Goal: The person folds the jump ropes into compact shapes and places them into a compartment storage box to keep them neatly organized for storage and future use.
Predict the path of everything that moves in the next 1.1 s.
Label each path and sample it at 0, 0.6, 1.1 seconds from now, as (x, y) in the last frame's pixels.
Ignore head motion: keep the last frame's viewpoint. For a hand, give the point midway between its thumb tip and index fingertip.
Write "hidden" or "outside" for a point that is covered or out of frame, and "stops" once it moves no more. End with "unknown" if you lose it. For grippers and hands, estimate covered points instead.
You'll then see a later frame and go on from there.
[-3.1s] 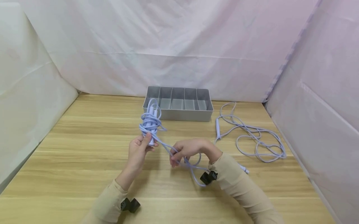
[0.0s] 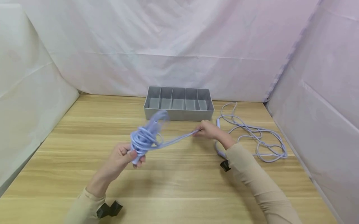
light purple jump rope: (143, 139) (183, 185) (173, 157)
left hand: (140, 155) (170, 196) (167, 167)
right hand: (194, 136) (189, 125) (182, 110)

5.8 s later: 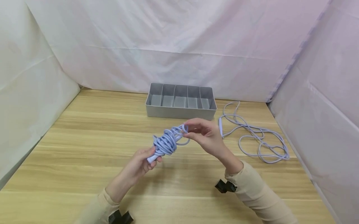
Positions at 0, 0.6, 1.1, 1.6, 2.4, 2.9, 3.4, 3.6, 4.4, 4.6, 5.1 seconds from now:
light purple jump rope: (166, 144) (165, 147) (165, 147) (164, 152) (166, 146) (165, 142) (162, 135) (161, 133) (164, 127) (165, 127) (167, 127)
left hand: (158, 151) (160, 158) (161, 161) (159, 163) (164, 156) (165, 151) (162, 146) (159, 143) (158, 130) (161, 131) (163, 134)
right hand: (184, 131) (178, 141) (176, 145) (173, 150) (174, 142) (171, 140) (163, 149) (162, 149) (170, 139) (171, 138) (173, 137)

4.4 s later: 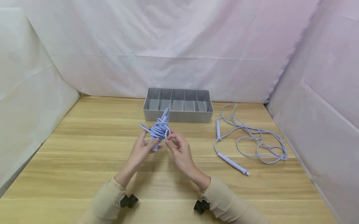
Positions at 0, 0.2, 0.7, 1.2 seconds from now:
light purple jump rope: (160, 130) (161, 130) (163, 130) (167, 112)
left hand: (154, 133) (158, 134) (160, 137) (164, 118)
right hand: (166, 141) (167, 140) (169, 140) (179, 145)

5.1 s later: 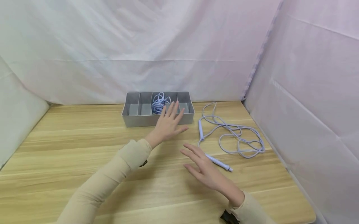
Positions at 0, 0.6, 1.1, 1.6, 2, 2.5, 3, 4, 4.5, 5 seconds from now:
left hand: (186, 118) (199, 132) (204, 131) (206, 129) (204, 134) (195, 140) (192, 147) (191, 142) (190, 139) (188, 134)
right hand: (183, 160) (194, 161) (195, 163) (194, 165) (198, 161) (202, 160) (206, 160) (211, 159) (209, 154) unknown

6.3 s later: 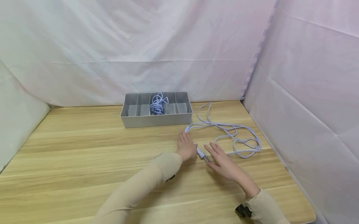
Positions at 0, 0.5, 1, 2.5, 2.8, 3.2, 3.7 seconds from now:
light purple jump rope: (224, 130) (223, 129) (222, 129) (222, 131) (219, 131) (192, 131) (190, 135)
left hand: (192, 139) (185, 141) (178, 141) (178, 141) (180, 144) (175, 152) (164, 163)

